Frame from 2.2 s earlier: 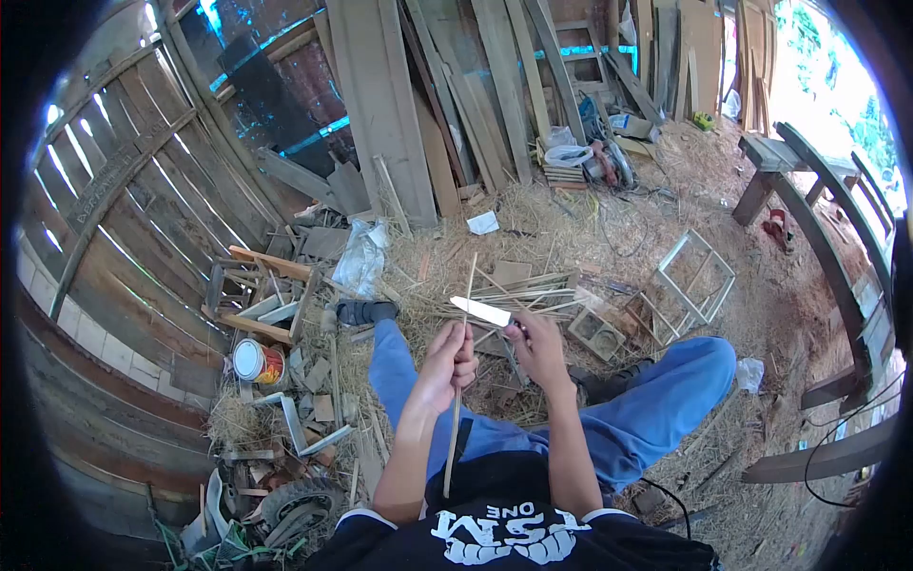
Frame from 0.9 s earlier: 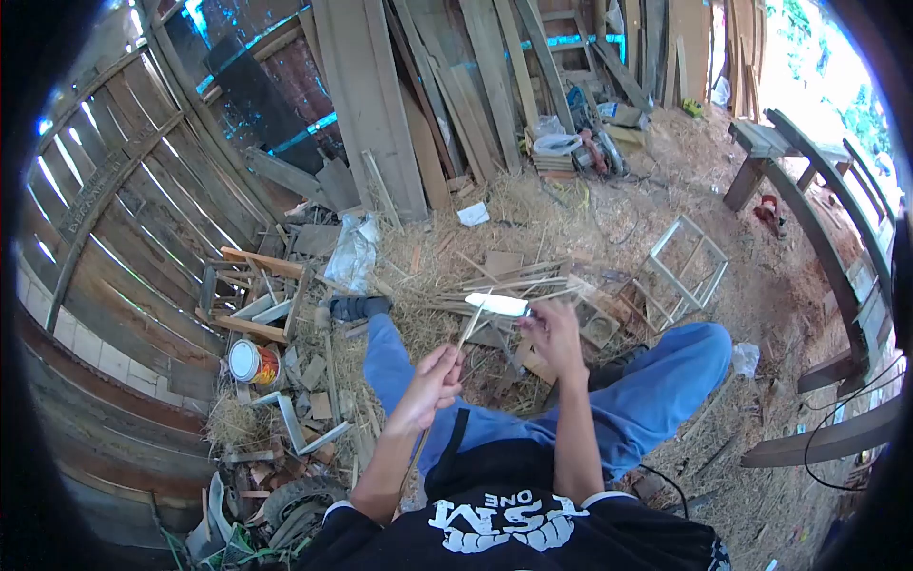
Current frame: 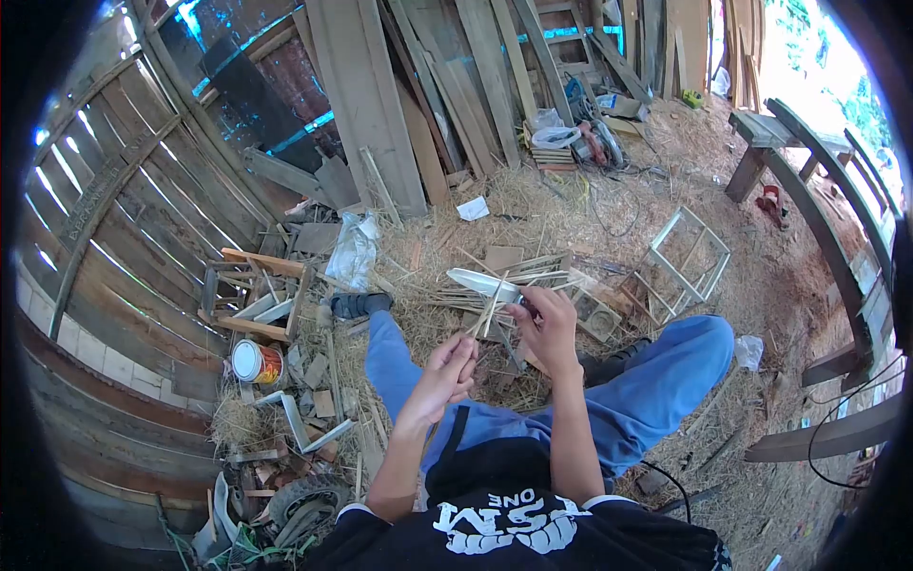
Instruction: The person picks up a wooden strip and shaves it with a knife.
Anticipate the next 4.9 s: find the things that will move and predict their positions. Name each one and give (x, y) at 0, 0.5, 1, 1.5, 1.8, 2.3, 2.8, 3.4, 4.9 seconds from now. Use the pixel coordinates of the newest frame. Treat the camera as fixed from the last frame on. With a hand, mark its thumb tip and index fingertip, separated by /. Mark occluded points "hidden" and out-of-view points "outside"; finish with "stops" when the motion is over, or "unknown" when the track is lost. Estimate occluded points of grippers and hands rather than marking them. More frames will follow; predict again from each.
knife with dark handle: (498, 290) (591, 270) (509, 266) (466, 294) (462, 294) (467, 300) (484, 307) (495, 306) (529, 270)
thin wooden strip: (454, 363) (395, 381) (456, 350) (461, 344) (462, 346) (461, 343) (468, 344) (439, 364) (440, 345)
left hand: (470, 340)/(474, 357) (408, 351)/(411, 364) (456, 308)/(467, 328) (463, 303)/(479, 320) (464, 306)/(479, 317) (469, 305)/(484, 311) (480, 318)/(486, 329) (446, 333)/(457, 350) (450, 320)/(461, 326)
right hand: (510, 308)/(522, 294) (593, 289)/(594, 287) (520, 292)/(521, 286) (482, 309)/(487, 296) (480, 314)/(487, 297) (489, 314)/(494, 296) (496, 321)/(508, 302) (509, 314)/(520, 299) (536, 291)/(542, 288)

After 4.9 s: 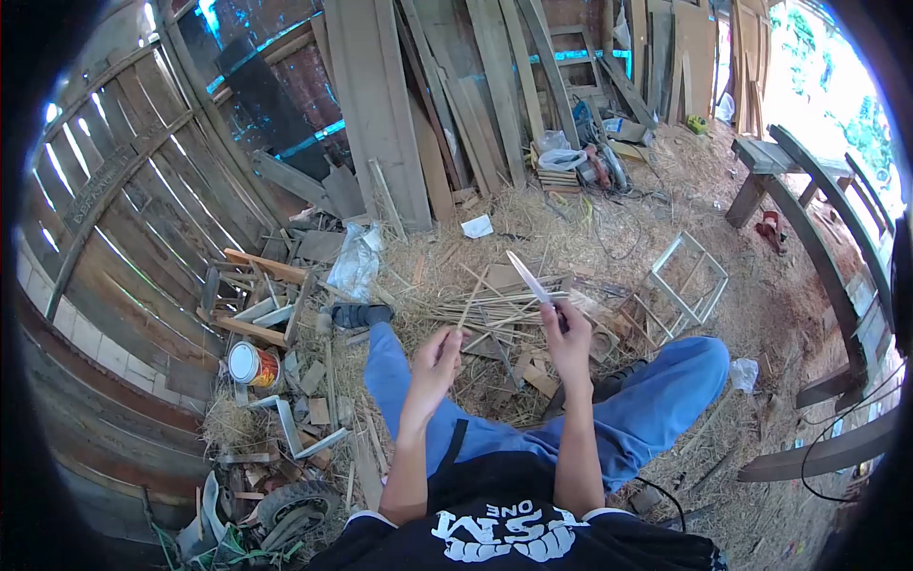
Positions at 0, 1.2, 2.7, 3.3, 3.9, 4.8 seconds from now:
knife with dark handle: (536, 288) (515, 289) (480, 320) (484, 327) (482, 314) (504, 306)
thin wooden strip: (448, 357) (430, 229) (507, 232) (496, 258) (445, 249) (469, 235)
left hand: (459, 333)/(469, 340) (473, 306)/(472, 300) (474, 331)/(480, 343) (462, 341)/(471, 354) (434, 344)/(446, 356) (462, 326)/(476, 332)
right hand: (542, 308)/(548, 306) (494, 328)/(499, 329) (499, 330)/(505, 311) (506, 335)/(510, 318) (503, 327)/(511, 311) (522, 321)/(529, 306)

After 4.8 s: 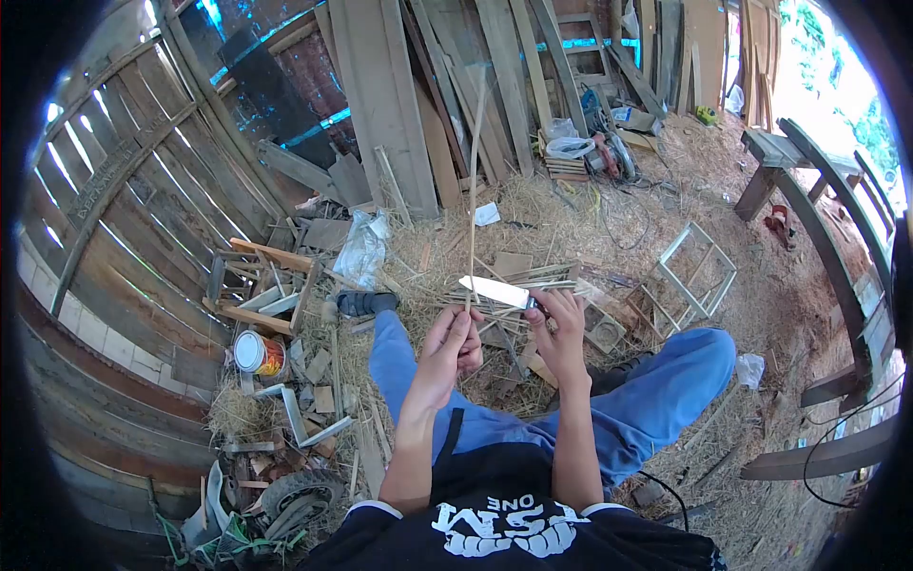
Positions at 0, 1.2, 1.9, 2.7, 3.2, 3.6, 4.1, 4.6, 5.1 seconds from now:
knife with dark handle: (508, 294) (510, 294) (510, 286) (499, 300) (491, 290) (491, 283) (494, 284) (507, 291) (493, 305)
thin wooden strip: (472, 221) (487, 284) (492, 263) (523, 287) (494, 294) (492, 289) (497, 292) (521, 305) (495, 323)
left hand: (465, 315)/(480, 321) (460, 353)/(465, 369) (475, 316)/(485, 311) (493, 341)/(502, 332) (465, 349)/(484, 347) (470, 342)/(488, 343) (485, 312)/(500, 323) (505, 332)/(508, 349) (479, 349)/(481, 364)
right hand: (526, 310)/(534, 295) (529, 309)/(537, 297) (527, 306)/(533, 298) (528, 315)/(535, 297) (517, 309)/(524, 293) (505, 309)/(509, 299) (510, 309)/(516, 294) (532, 309)/(539, 292) (516, 316)/(521, 300)

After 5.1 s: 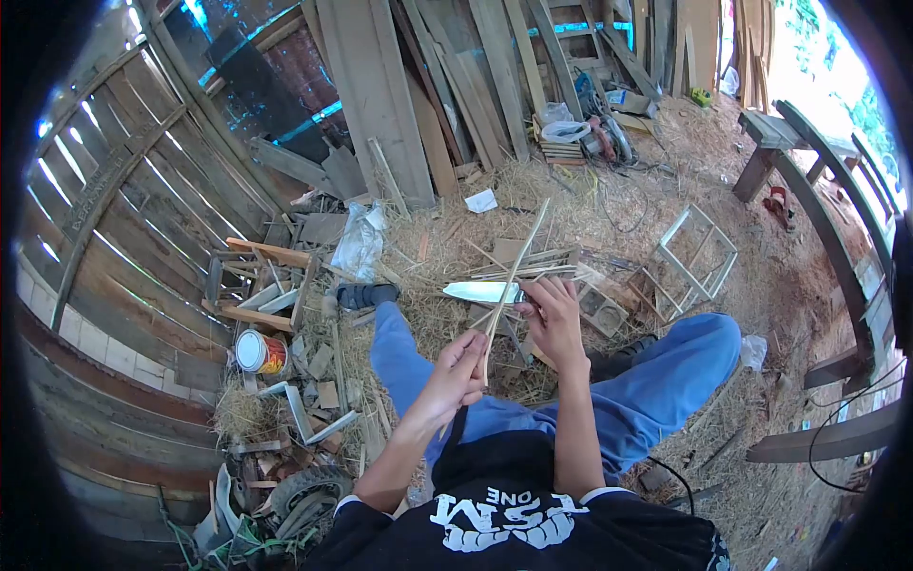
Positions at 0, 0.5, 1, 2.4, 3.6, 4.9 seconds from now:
knife with dark handle: (495, 293) (517, 267) (519, 268) (514, 279) (502, 269) (493, 267)
thin wooden strip: (498, 311) (487, 337) (496, 329) (492, 337) (491, 324) (511, 236)
left hand: (482, 339)/(485, 354) (476, 350)/(486, 366) (502, 294)/(517, 313) (498, 307)/(501, 329) (495, 297)/(506, 306) (489, 287)/(498, 276)
right hand: (519, 303)/(524, 287) (535, 288)/(543, 273) (532, 287)/(541, 276) (531, 297)/(541, 283) (511, 293)/(521, 280) (512, 289)/(517, 279)

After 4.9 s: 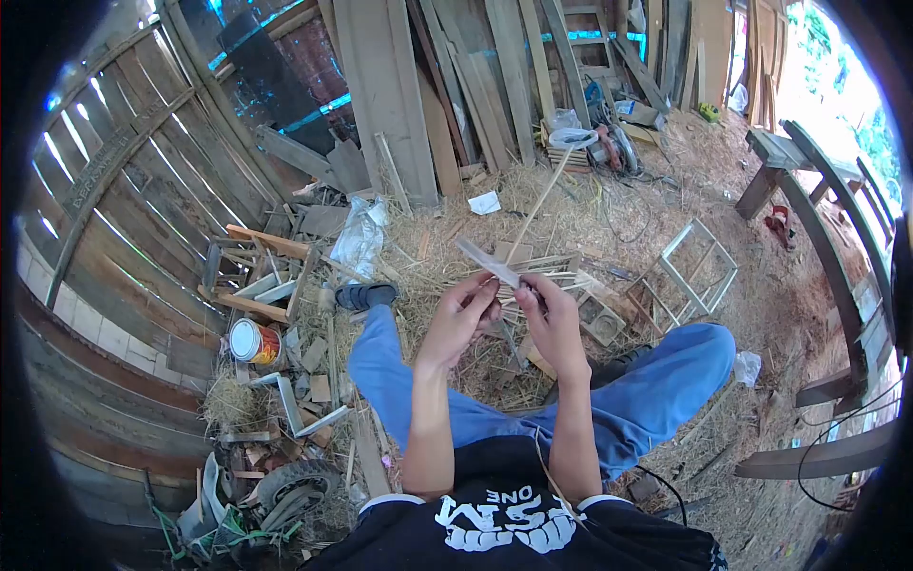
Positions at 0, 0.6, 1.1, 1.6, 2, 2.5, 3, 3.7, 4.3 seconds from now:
knife with dark handle: (499, 270) (489, 290) (490, 303) (505, 287) (502, 283) (490, 294) (536, 281) (514, 287) (491, 299)
thin wooden strip: (519, 240) (521, 233) (521, 253) (487, 275) (486, 270) (509, 281) (477, 323) (475, 337) (483, 338)
left hand: (494, 289)/(503, 279) (499, 301)/(504, 300) (495, 318)/(494, 327) (466, 336)/(474, 325) (475, 303)/(484, 290) (495, 319)/(506, 309) (468, 347)/(479, 334) (475, 298)/(494, 293) (487, 325)/(499, 315)
right hand: (517, 293)/(522, 283) (517, 305)/(519, 287) (516, 316)/(519, 298) (530, 299)/(537, 285) (522, 302)/(531, 290) (514, 310)/(524, 291) (552, 298)/(564, 285) (532, 304)/(541, 294) (511, 315)/(525, 297)

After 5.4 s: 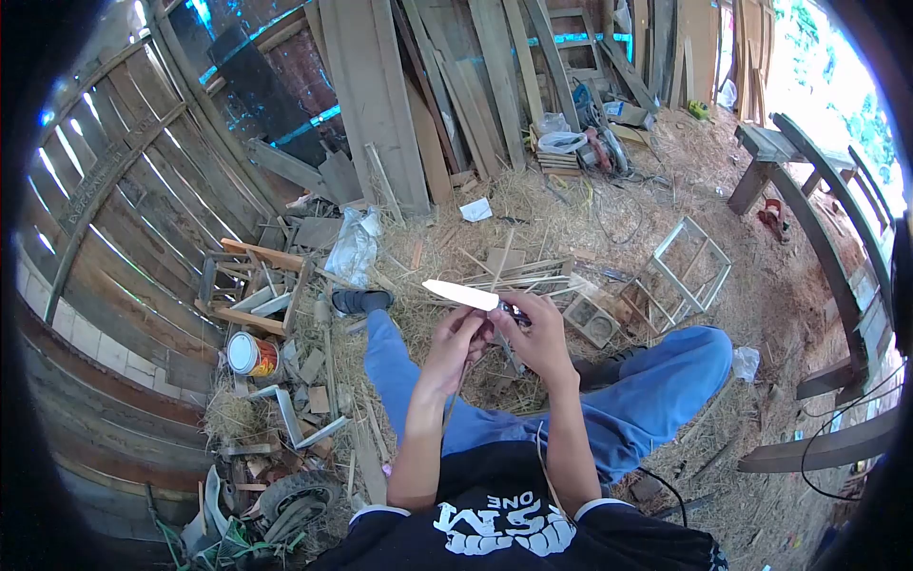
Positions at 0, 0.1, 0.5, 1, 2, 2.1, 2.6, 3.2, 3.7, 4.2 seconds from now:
knife with dark handle: (475, 298) (476, 298) (507, 283) (536, 275) (463, 311) (466, 316) (485, 319) (498, 295) (475, 299) (532, 275)
thin wooden strip: (476, 328) (476, 329) (491, 316) (502, 304) (496, 264) (499, 269) (496, 283) (461, 296) (488, 310) (453, 344)
left hand: (481, 314)/(487, 303) (487, 317)/(491, 299) (493, 328)/(497, 314) (490, 330)/(493, 323) (468, 323)/(475, 319) (470, 329)/(475, 324) (470, 339)/(476, 334) (447, 329)/(451, 311) (480, 329)/(483, 313) (447, 357)/(461, 344)
right hand: (498, 313)/(505, 296) (497, 314)/(503, 296) (516, 303)/(521, 289) (516, 298)/(519, 291) (481, 327)/(492, 306) (485, 331)/(494, 310) (501, 332)/(515, 313) (511, 314)/(527, 299) (494, 319)/(505, 300) (552, 301)/(561, 293)

